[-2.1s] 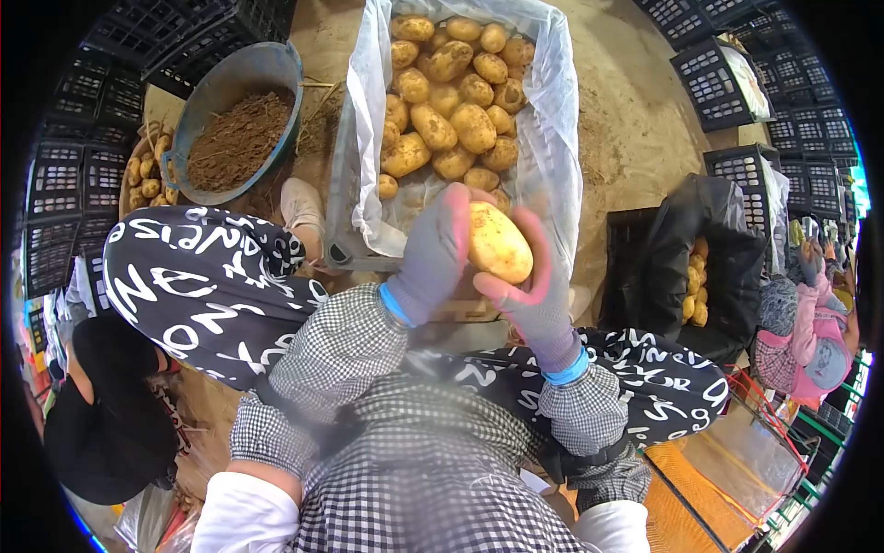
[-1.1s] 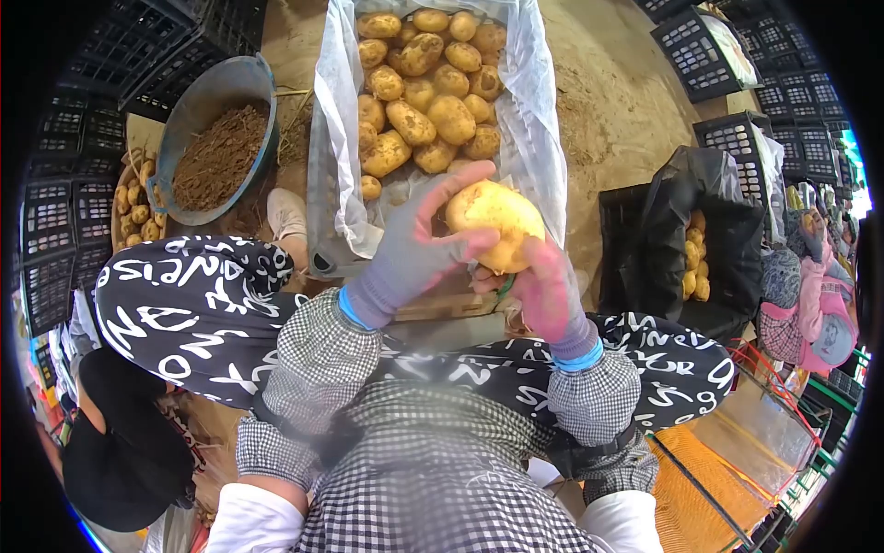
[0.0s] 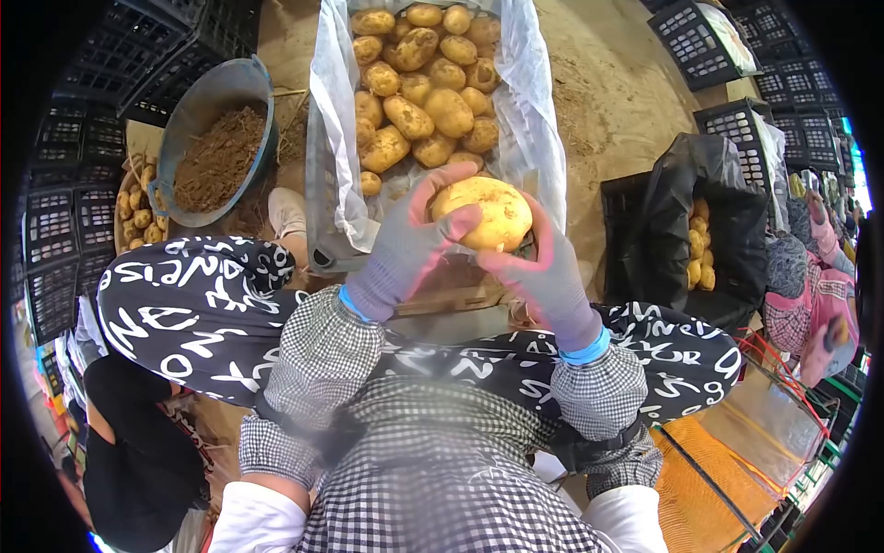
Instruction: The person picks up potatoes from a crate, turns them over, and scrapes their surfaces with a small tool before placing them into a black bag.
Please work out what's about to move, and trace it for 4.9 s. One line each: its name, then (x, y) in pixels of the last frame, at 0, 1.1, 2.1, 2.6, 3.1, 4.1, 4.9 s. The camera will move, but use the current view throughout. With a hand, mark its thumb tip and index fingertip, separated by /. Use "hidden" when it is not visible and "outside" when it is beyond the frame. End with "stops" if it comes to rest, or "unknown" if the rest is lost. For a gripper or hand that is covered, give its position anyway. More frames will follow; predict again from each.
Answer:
oval yellow potato: (482, 214) (487, 217) (498, 215) (577, 211) (709, 216) hidden hidden
long dirt-speckled potato: hidden hidden hidden hidden (465, 206) (496, 181) (477, 213)
small scraping blade with green cord: hidden hidden (543, 173) (622, 173) (676, 238) (541, 163) (538, 241)
left hand: (482, 208)/(473, 172) (481, 215)/(469, 168) (464, 218)/(467, 185) (529, 213)/(533, 176) (474, 123)/(466, 100) (506, 195)/(493, 145) (452, 178)/(471, 172)
right hand: (488, 243)/(502, 195) (482, 257)/(524, 185) (488, 254)/(517, 190) (564, 237)/(595, 187) (723, 217)/(719, 205) (483, 219)/(510, 166) (457, 246)/(491, 183)

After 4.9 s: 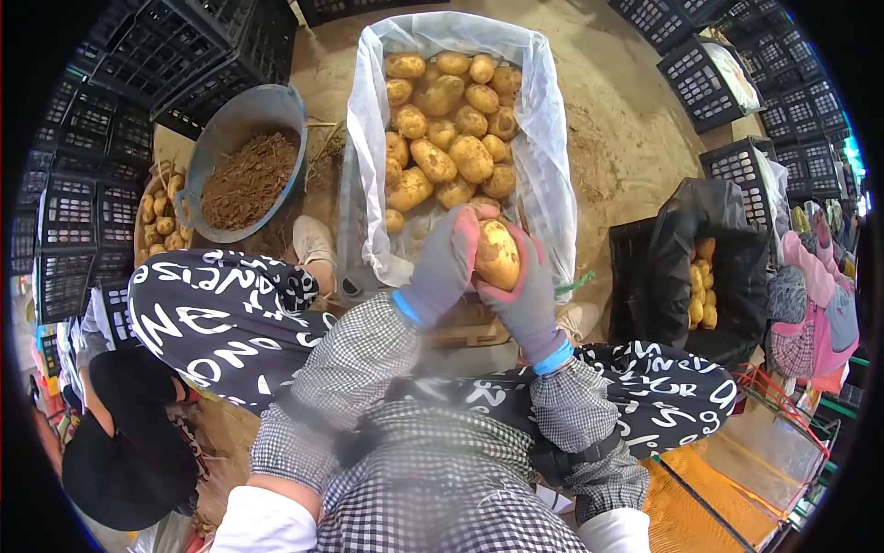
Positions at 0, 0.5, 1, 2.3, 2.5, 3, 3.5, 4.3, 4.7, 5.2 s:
long dirt-speckled potato: (496, 254) (507, 251) (513, 241) (516, 228) (502, 242) (497, 245) (498, 242) (491, 219) (486, 242) (480, 239)
small scraping blade with green cord: (550, 281) hidden hidden (551, 206) (548, 203) (552, 204) (535, 203) (553, 196) hidden hidden
left hand: (480, 222)/(494, 217) (483, 229)/(475, 224) (479, 210)/(484, 218) (478, 215)/(477, 200) (488, 224)/(485, 209) (500, 239)/(487, 216) (474, 230)/(475, 208) (441, 198)/(461, 194) (470, 222)/(481, 201) (451, 210)/(482, 206)
right hand: (478, 283)/(511, 227) (515, 249)/(519, 219) (557, 224)/(517, 215) (553, 219)/(530, 206) (530, 228)/(528, 218) (543, 230)/(524, 222) (517, 234)/(519, 213) (501, 241)/(525, 203) (462, 273)/(493, 222) (466, 263)/(495, 221)

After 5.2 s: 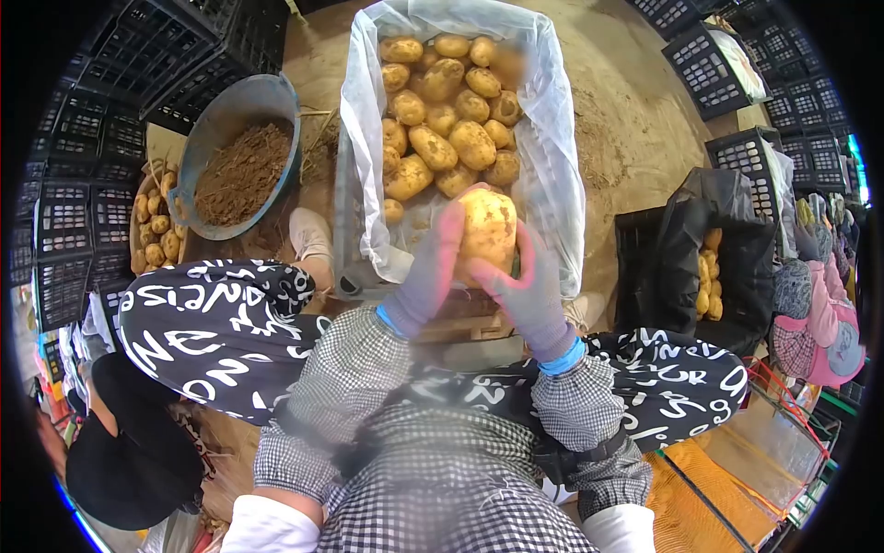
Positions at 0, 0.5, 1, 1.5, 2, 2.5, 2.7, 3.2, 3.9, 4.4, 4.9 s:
long dirt-speckled potato: (485, 235) (488, 240) (485, 253) (514, 231) (479, 223) (485, 224) (489, 223) (485, 233) (493, 233) (497, 238) (495, 242)
small scraping blade with green cord: hidden hidden hidden (560, 207) (529, 200) (513, 220) (534, 208) (514, 219) (533, 218) (543, 217) (541, 221)
left hand: (455, 208)/(488, 202) (458, 214)/(479, 190) (460, 227)/(477, 211) (489, 233)/(473, 192) (484, 248)/(470, 201) (486, 249)/(469, 202) (487, 247)/(469, 193) (482, 254)/(473, 206) (475, 240)/(490, 215) (462, 220)/(511, 221) (460, 221)/(514, 228)
right hand: (471, 265)/(502, 217) (518, 245)/(512, 213) (498, 250)/(498, 219) (542, 236)/(522, 208) (541, 242)/(542, 195) (524, 251)/(526, 209) (542, 241)/(541, 204) (535, 244)/(536, 208) (541, 247)/(548, 208) (550, 244)/(554, 207) (542, 251)/(547, 218)

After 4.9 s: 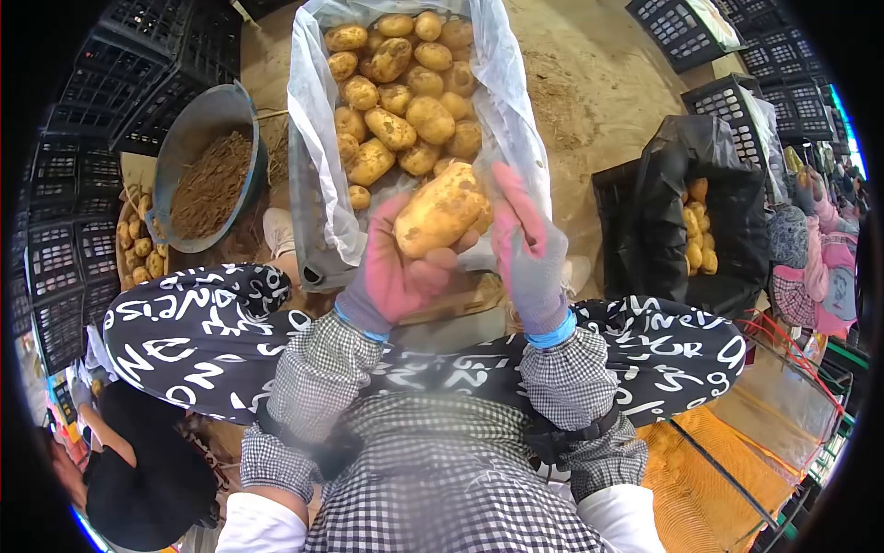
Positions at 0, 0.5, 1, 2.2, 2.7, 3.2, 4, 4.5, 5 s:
long dirt-speckled potato: (442, 210) (444, 209) (444, 203) (441, 206) (463, 223) (467, 234) (463, 214) (459, 219) (466, 209)
small scraping blade with green cord: (488, 181) (477, 185) (440, 223) (476, 189) (518, 161) (521, 160) (526, 159) hidden hidden
left hand: (403, 194)/(461, 193) (403, 194)/(458, 195) (404, 194)/(442, 202) (410, 193)/(467, 208) (423, 201)/(488, 225) (429, 207)/(473, 238) (432, 201)/(440, 187) (461, 243)/(446, 175) (431, 219)/(436, 164)
right hand: (493, 212)/(494, 177) (492, 213)/(486, 179) (465, 245)/(448, 211) (489, 225)/(484, 183) (491, 212)/(503, 174) (511, 197)/(496, 187) (525, 207)/(512, 174) (474, 252)/(491, 184) (468, 257)/(497, 174)

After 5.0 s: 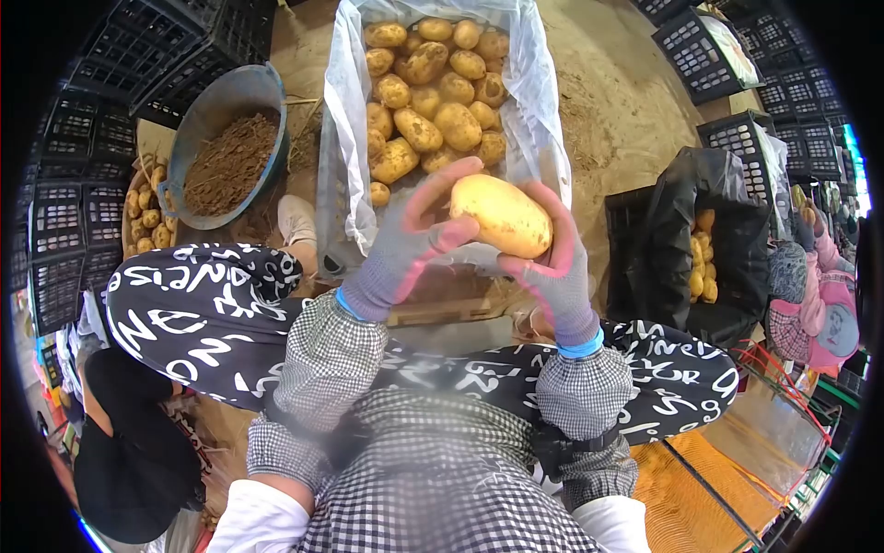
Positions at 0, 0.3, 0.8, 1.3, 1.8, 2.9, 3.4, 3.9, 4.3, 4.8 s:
long dirt-speckled potato: (501, 216) (493, 223) (494, 219) (497, 226) (563, 215) hidden hidden hidden hidden hidden
large plump yellow potato: (459, 126) (459, 126) (459, 126) (459, 126) (459, 126) (536, 170) (505, 234) (498, 254) (490, 232) (492, 231)
small scraping blade with green cord: hidden hidden hidden hidden hidden (587, 175) (562, 188) (534, 204) (511, 217) (562, 197)
left hand: (473, 220)/(476, 169) (456, 194)/(469, 175) (467, 225)/(468, 168) (492, 264)/(482, 178) (506, 173)/(515, 149) (530, 213)/(522, 135) (503, 267)/(493, 192) (494, 281)/(495, 211) (487, 262)/(481, 194) (491, 265)/(483, 196)
right hand: (500, 261)/(529, 186) (490, 265)/(523, 196) (520, 242)/(530, 195) (502, 267)/(532, 196) (586, 233)/(586, 195) (581, 209)/(585, 177) (519, 273)/(538, 197) (536, 236)/(530, 204) (545, 252)/(531, 213) (565, 231)/(552, 206)

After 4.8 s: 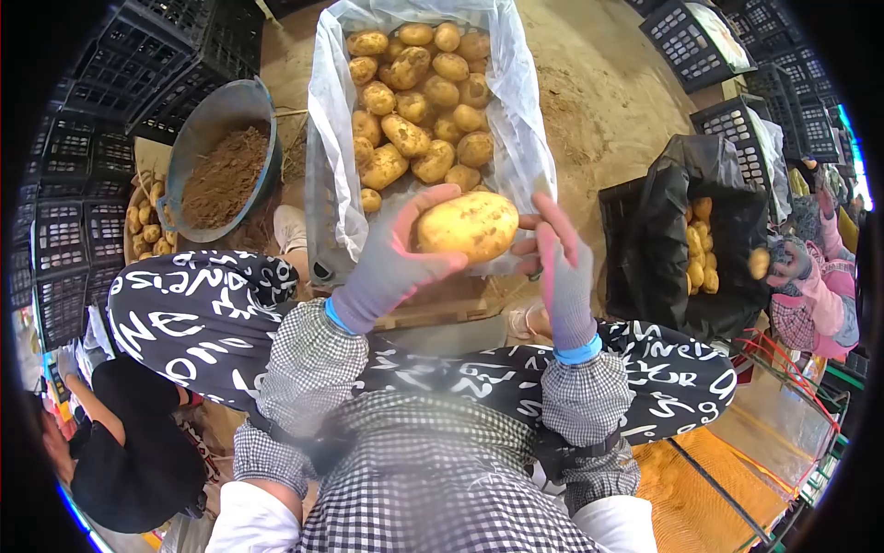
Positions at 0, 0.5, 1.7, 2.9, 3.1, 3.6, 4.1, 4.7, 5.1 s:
large plump yellow potato: (467, 228) (492, 231) (478, 234) (478, 236) (470, 241) (576, 234) hidden hidden hidden
small yellow potato: hidden hidden hidden hidden hidden hidden hidden (490, 224) (488, 199)
small scraping blade with green cord: (541, 191) (556, 174) (534, 183) (527, 189) hidden hidden hidden (719, 184) (678, 180)
left hand: (466, 262)/(459, 194) (487, 276)/(478, 189) (474, 250)/(462, 190) (471, 267)/(457, 186) (455, 271)/(458, 223) (372, 236)/(432, 176) (375, 163)/(402, 150) (480, 225)/(484, 204) (490, 221)/(490, 183)
right hand: (544, 224)/(533, 201) (503, 271)/(535, 192) (479, 276)/(512, 200) (482, 271)/(514, 204) (504, 261)/(510, 211) (607, 262)/(608, 209) unknown

